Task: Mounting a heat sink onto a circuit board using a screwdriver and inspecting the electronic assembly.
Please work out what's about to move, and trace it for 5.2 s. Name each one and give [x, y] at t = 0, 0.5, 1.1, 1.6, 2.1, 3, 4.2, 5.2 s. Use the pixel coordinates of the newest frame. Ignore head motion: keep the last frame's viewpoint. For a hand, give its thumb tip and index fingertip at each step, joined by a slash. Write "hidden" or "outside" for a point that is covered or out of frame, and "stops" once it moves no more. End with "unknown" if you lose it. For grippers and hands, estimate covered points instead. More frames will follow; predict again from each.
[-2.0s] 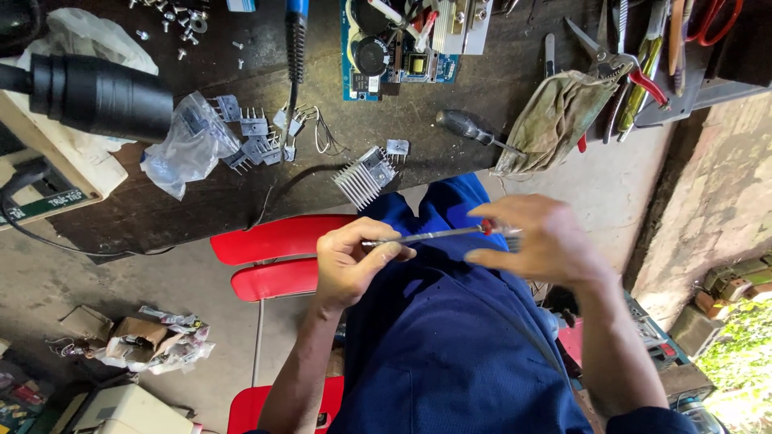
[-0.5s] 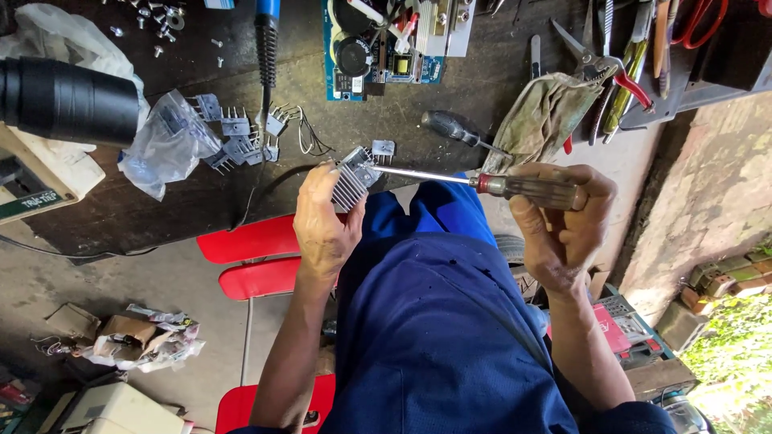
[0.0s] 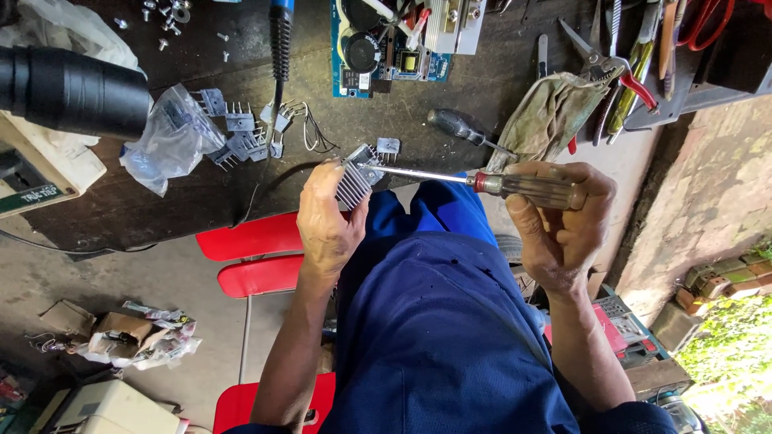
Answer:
clear-handled screwdriver with red collar: [482, 182] [481, 181] [465, 185] [412, 203] [406, 211] [427, 213] stops
left hand: [366, 187]/[340, 168] [367, 186]/[342, 166] [367, 184]/[344, 165] [366, 189]/[342, 168] [379, 188]/[354, 157] [373, 187]/[358, 152] [379, 185]/[348, 159] [378, 183]/[356, 155]
right hand: [512, 195]/[554, 176] [510, 193]/[554, 175] [485, 199]/[530, 178] [391, 239]/[439, 211] [393, 255]/[415, 209] [424, 230]/[448, 219] [416, 250]/[473, 213] [425, 246]/[476, 215]

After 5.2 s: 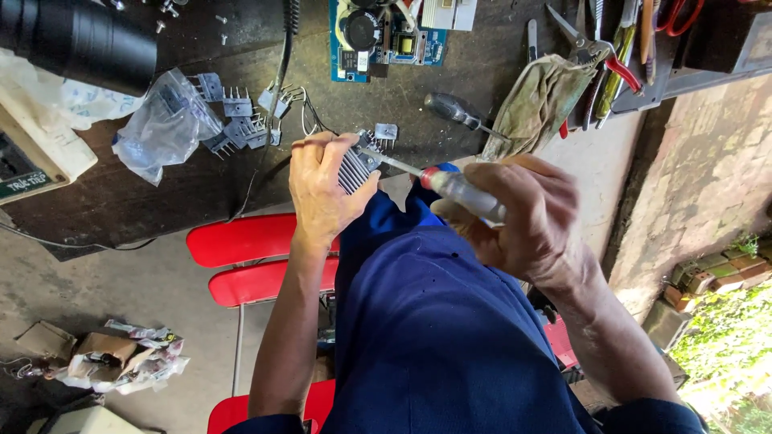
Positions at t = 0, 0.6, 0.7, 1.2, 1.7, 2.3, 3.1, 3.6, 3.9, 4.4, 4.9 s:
clear-handled screwdriver with red collar: [432, 178] [435, 171] [436, 168] [436, 164] [433, 167] [431, 166] [425, 167] [426, 165] [428, 163] [422, 168] [422, 167]
right hand: [430, 212]/[481, 172] [434, 194]/[478, 170] [437, 192]/[484, 160] [431, 197]/[483, 148] [431, 192]/[478, 158] [451, 182]/[469, 152] [426, 192]/[468, 158] [427, 210]/[478, 134] [429, 213]/[477, 147] [443, 178]/[467, 144] [420, 203]/[473, 147]

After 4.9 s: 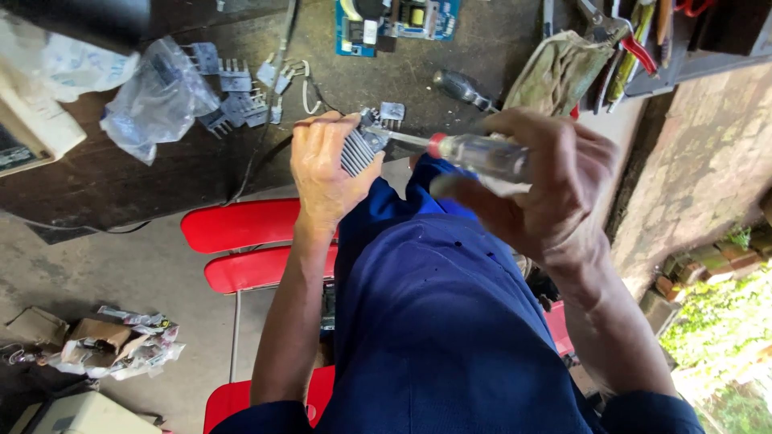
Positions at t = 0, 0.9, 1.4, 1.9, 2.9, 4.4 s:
right hand: [436, 183]/[495, 124] [457, 155]/[510, 100] [442, 185]/[504, 124] [458, 165]/[496, 113] [450, 178]/[498, 104] [461, 178]/[499, 98]

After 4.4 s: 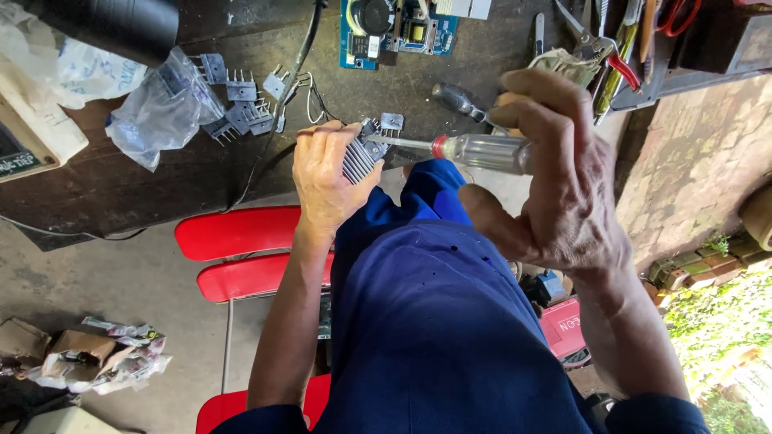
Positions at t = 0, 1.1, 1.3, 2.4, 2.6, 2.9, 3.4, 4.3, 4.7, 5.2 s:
clear-handled screwdriver with red collar: [444, 146] [438, 149] [435, 153] [423, 160] [439, 158] [414, 157] [429, 158] [447, 154] [419, 152] [417, 152]
left hand: [380, 158]/[355, 130] [379, 157]/[355, 130] [378, 158]/[356, 131] [374, 156]/[347, 138] [376, 157]/[348, 135] [373, 153]/[343, 136] [368, 151]/[345, 141] [380, 158]/[349, 138] [378, 157]/[351, 140] [377, 160]/[356, 154]
right hand: [463, 184]/[499, 110] [460, 185]/[491, 122] [449, 176]/[478, 156] [464, 138]/[489, 195] [434, 178]/[505, 178] [447, 141]/[441, 149] [489, 129]/[411, 155] [454, 168]/[431, 149] [496, 151]/[452, 151] [434, 178]/[455, 154]

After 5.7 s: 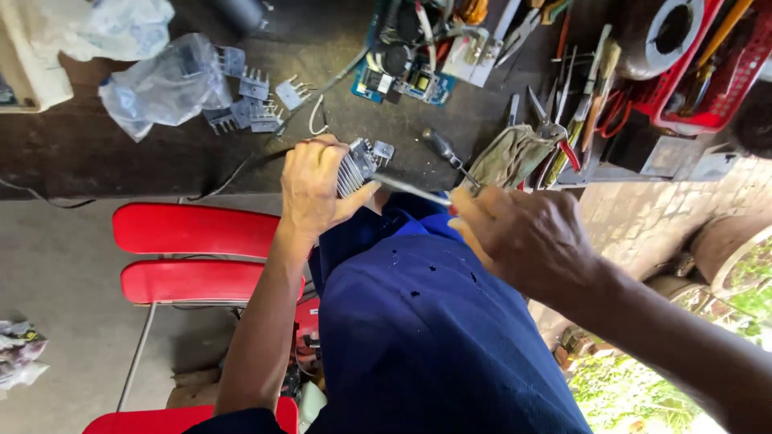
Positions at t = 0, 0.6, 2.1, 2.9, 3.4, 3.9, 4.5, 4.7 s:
clear-handled screwdriver with red collar: [444, 203] [448, 201] [421, 190] [541, 112] [542, 126] stops
finned aluminium heat sink with rectifier: [355, 169] [356, 166] [353, 166] [386, 202] [466, 200] [373, 174] [434, 186] [458, 196]
dirty beige rag: [511, 158] [511, 158] [511, 158] [511, 158] [511, 158] [526, 150] [564, 150] [564, 150]
black-handled screwdriver: [446, 152] [446, 152] [446, 152] [446, 152] [446, 152] [460, 125] [505, 101] [505, 101]
left hand: [379, 181]/[344, 152] [374, 172]/[348, 149] [373, 175]/[342, 148] [401, 206]/[366, 188] [453, 192]/[425, 178] [382, 171]/[355, 145] [436, 183]/[417, 167] [461, 202]/[440, 182]
right hand: [451, 225]/[468, 205] [463, 215]/[462, 194] [456, 220]/[437, 183] [560, 144]/[577, 128] [472, 229]/[508, 182] [481, 148]/[479, 145] [496, 194]/[519, 176] [445, 230]/[484, 200]

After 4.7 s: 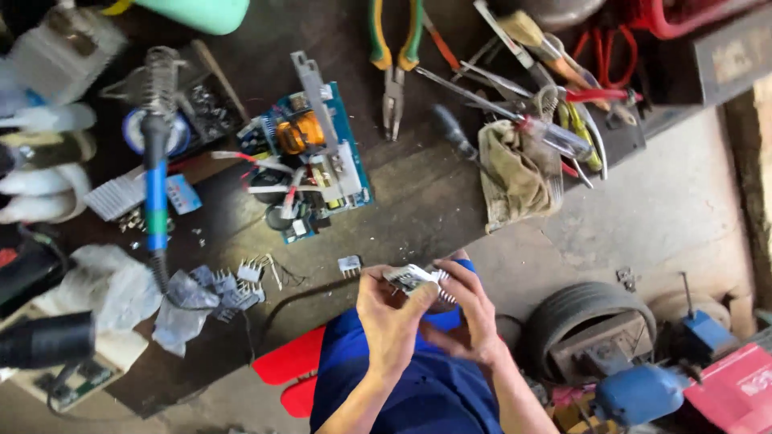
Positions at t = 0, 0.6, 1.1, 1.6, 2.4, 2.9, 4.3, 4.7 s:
finned aluminium heat sink with rectifier: [422, 283] [565, 317] [513, 312] [462, 349] [449, 336] [459, 314] [434, 292] [436, 297]
dirty beige rag: [517, 172] [503, 159] [406, 255] [452, 380] [460, 366] [366, 285] [368, 323] [396, 258]
left hand: [431, 286]/[400, 276] [546, 185]/[551, 168] [431, 265]/[419, 253] [449, 373]/[458, 370] [448, 348]/[457, 350] [361, 271]/[348, 261] [370, 302]/[368, 313] [384, 273]/[366, 270]
right hand: [424, 327]/[444, 280] [569, 315]/[577, 303] [498, 326]/[518, 296] [447, 359]/[467, 334] [435, 346]/[454, 324] [449, 322]/[465, 305] [421, 300]/[437, 286] [423, 303]/[439, 290]

